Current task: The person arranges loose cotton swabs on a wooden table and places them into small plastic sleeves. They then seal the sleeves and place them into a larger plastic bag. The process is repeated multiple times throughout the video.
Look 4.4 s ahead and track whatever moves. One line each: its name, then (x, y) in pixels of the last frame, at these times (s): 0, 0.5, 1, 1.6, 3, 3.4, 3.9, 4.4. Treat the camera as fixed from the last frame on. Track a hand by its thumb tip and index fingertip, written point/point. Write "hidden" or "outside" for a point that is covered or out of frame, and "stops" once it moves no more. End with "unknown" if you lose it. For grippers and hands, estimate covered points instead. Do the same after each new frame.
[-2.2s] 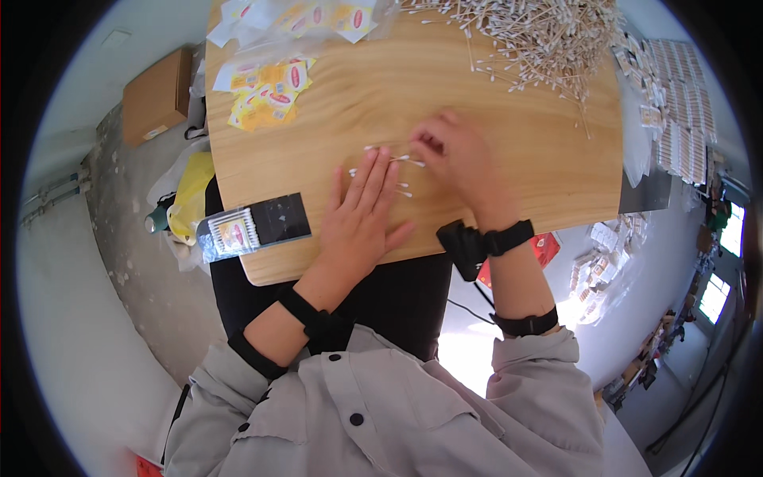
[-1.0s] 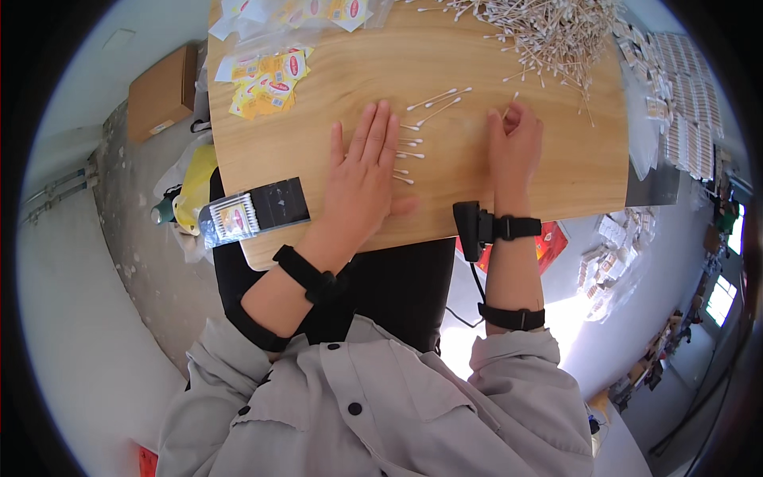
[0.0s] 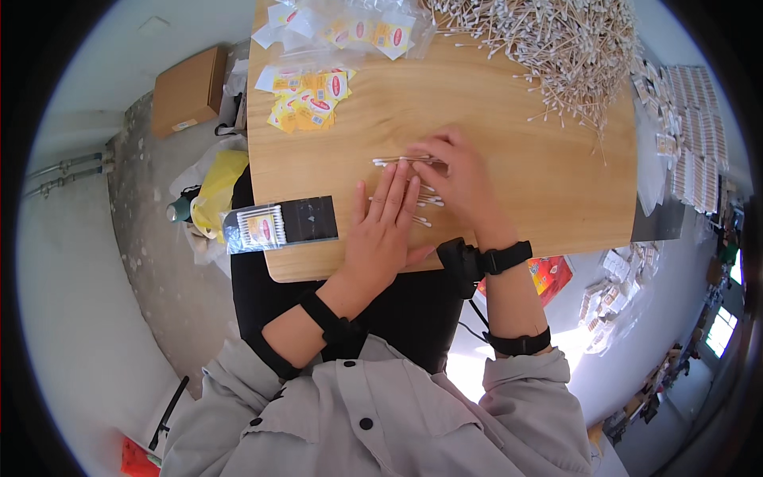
left hand: (426, 250)/(413, 176) (364, 173)/(359, 155) (358, 293)/(357, 284) (415, 230)/(407, 156) (414, 247)/(398, 176) stops
right hand: (421, 163)/(417, 146) (426, 162)/(426, 147) (420, 162)/(420, 153) (433, 145)/(429, 134) (495, 146)/(510, 136) (541, 115)/(552, 113) (457, 133)/(459, 126) (517, 111)/(532, 101)

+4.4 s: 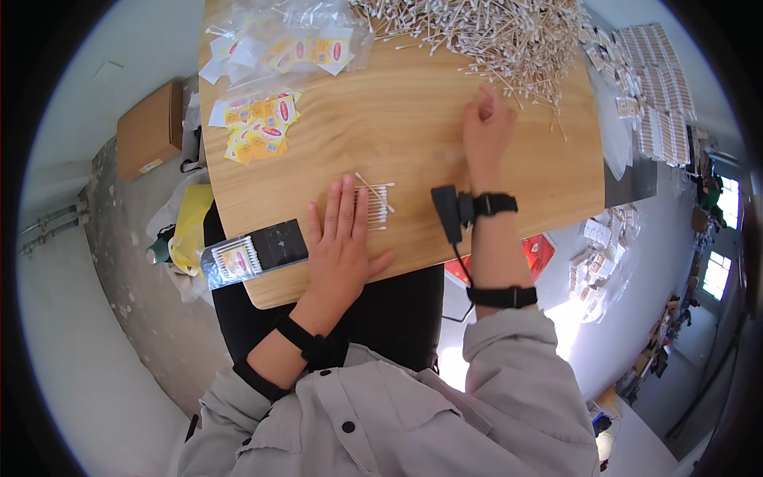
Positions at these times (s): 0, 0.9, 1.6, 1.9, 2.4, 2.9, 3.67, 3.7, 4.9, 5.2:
row of cotton swabs: (372, 207) (375, 206) (374, 203) (366, 203) (353, 208) (318, 225) (323, 221) (326, 221) (305, 229) (303, 231)
left hand: (388, 254)/(361, 188) (392, 253)/(362, 185) (394, 251)/(363, 184) (380, 247)/(330, 175) (367, 251)/(331, 195) (345, 271)/(291, 216) (349, 267)/(294, 214) (349, 267)/(294, 213) (343, 274)/(290, 222) (325, 276)/(276, 226)
right hand: (467, 102)/(480, 90) (390, 201)/(393, 192) (388, 169)/(390, 163) (426, 161)/(416, 147) (377, 178)/(361, 158) (326, 191)/(326, 179) (356, 168)/(351, 154) (347, 177)/(341, 160) (314, 188)/(307, 160) (308, 189)/(303, 163)

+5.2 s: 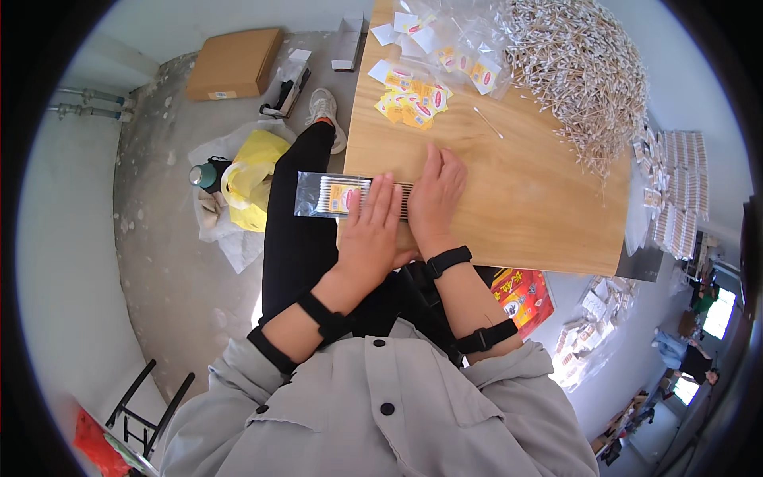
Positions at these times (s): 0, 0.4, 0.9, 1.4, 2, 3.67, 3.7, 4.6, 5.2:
clear swab sleeve with yellow label and black insert: (343, 197) (352, 196) (357, 200) (357, 197) (362, 198) (356, 198) stops
row of cotton swabs: (402, 202) (393, 199) (398, 201) (381, 199) (376, 198) hidden hidden hidden hidden
loose handful of cotton swabs: hidden hidden hidden hidden hidden hidden hidden (572, 138) (559, 124)
single cotton swab: (488, 123) (488, 123) (488, 123) (488, 123) (488, 123) (497, 167) (496, 168) (491, 182) (486, 196)
left hand: (408, 247)/(391, 184) (314, 181)/(289, 170) (322, 173)/(329, 180) (321, 171)/(328, 178) (314, 170)/(325, 177) (481, 210)/(482, 159) (478, 212)/(479, 161) (467, 223)/(475, 178) (463, 236)/(472, 192)
right hand: (426, 167)/(434, 145) (427, 166)/(433, 145) (432, 176)/(432, 146) (410, 168)/(413, 144) (412, 181)/(418, 162) (530, 138)/(547, 137) (539, 131)/(552, 134) (517, 146)/(520, 145) (533, 140)/(557, 136)

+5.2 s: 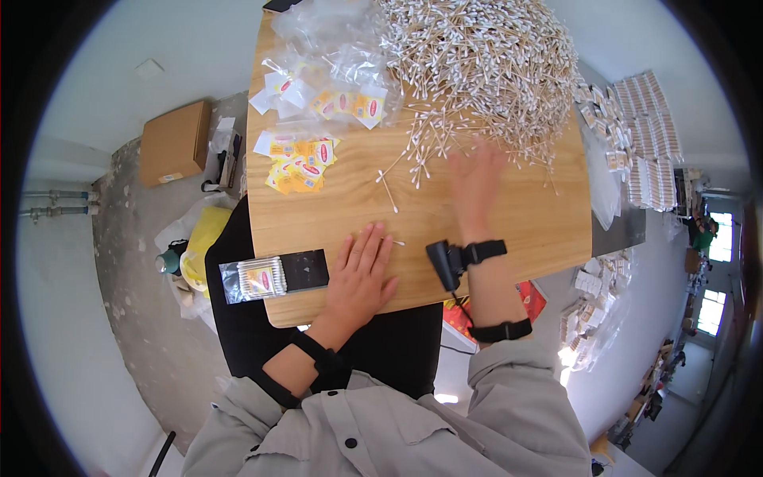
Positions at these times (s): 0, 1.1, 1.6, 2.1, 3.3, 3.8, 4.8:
row of cotton swabs: hidden (394, 233) (397, 235) (389, 260) (400, 253) stops
left hand: (393, 280)/(388, 235) (395, 281)/(396, 233) (396, 284)/(392, 232) (385, 313)/(385, 262) (402, 292)/(395, 234) (400, 294)/(394, 236) (401, 297)/(386, 232)
right hand: (447, 155)/(475, 140) (437, 156)/(443, 145) (418, 169)/(423, 163) (419, 219)/(422, 204) (406, 189)/(410, 177) (425, 193)/(433, 180) (429, 191)/(430, 182)

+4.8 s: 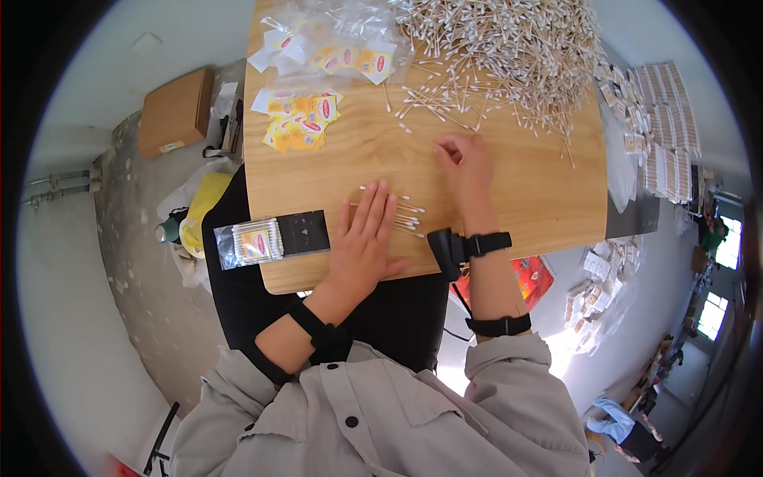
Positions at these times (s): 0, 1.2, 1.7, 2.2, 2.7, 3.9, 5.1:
left hand: (405, 264)/(390, 194) (399, 261)/(386, 199) (401, 260)/(390, 194) (401, 260)/(393, 196) (402, 261)/(393, 195) (410, 253)/(401, 179) (398, 257)/(374, 185)
right hand: (438, 153)/(439, 142) (395, 117)/(397, 107) (470, 121)/(473, 118) (378, 163)/(381, 159) (446, 124)/(450, 113) (468, 211)/(455, 191) (445, 200)/(433, 172)

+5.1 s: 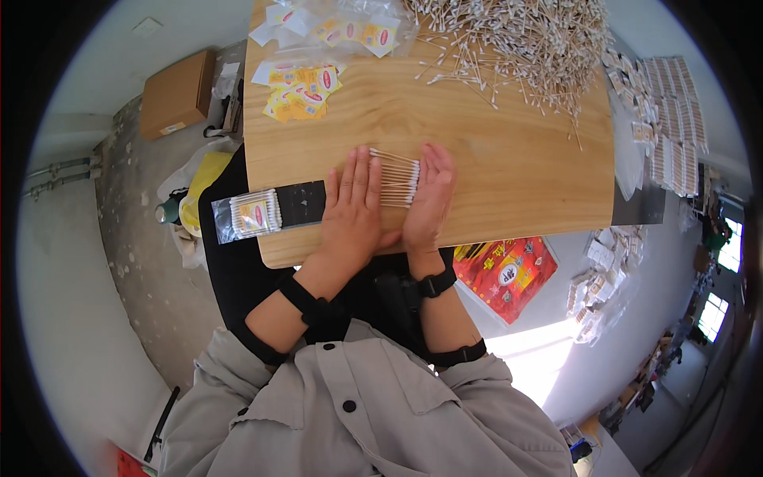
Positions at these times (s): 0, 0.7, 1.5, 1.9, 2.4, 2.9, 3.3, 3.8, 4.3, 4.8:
single cotton swab: hidden hidden hidden hidden (418, 155) (417, 154) (387, 165) hidden hidden hidden
right hand: (449, 173)/(437, 145) (413, 196)/(417, 187) (423, 165)/(428, 154) (421, 158)/(431, 150) (449, 166)/(448, 153) (440, 170)/(442, 153) (411, 169)/(411, 161) (452, 170)/(436, 146) (454, 169)/(436, 142) (443, 166)/(424, 140)

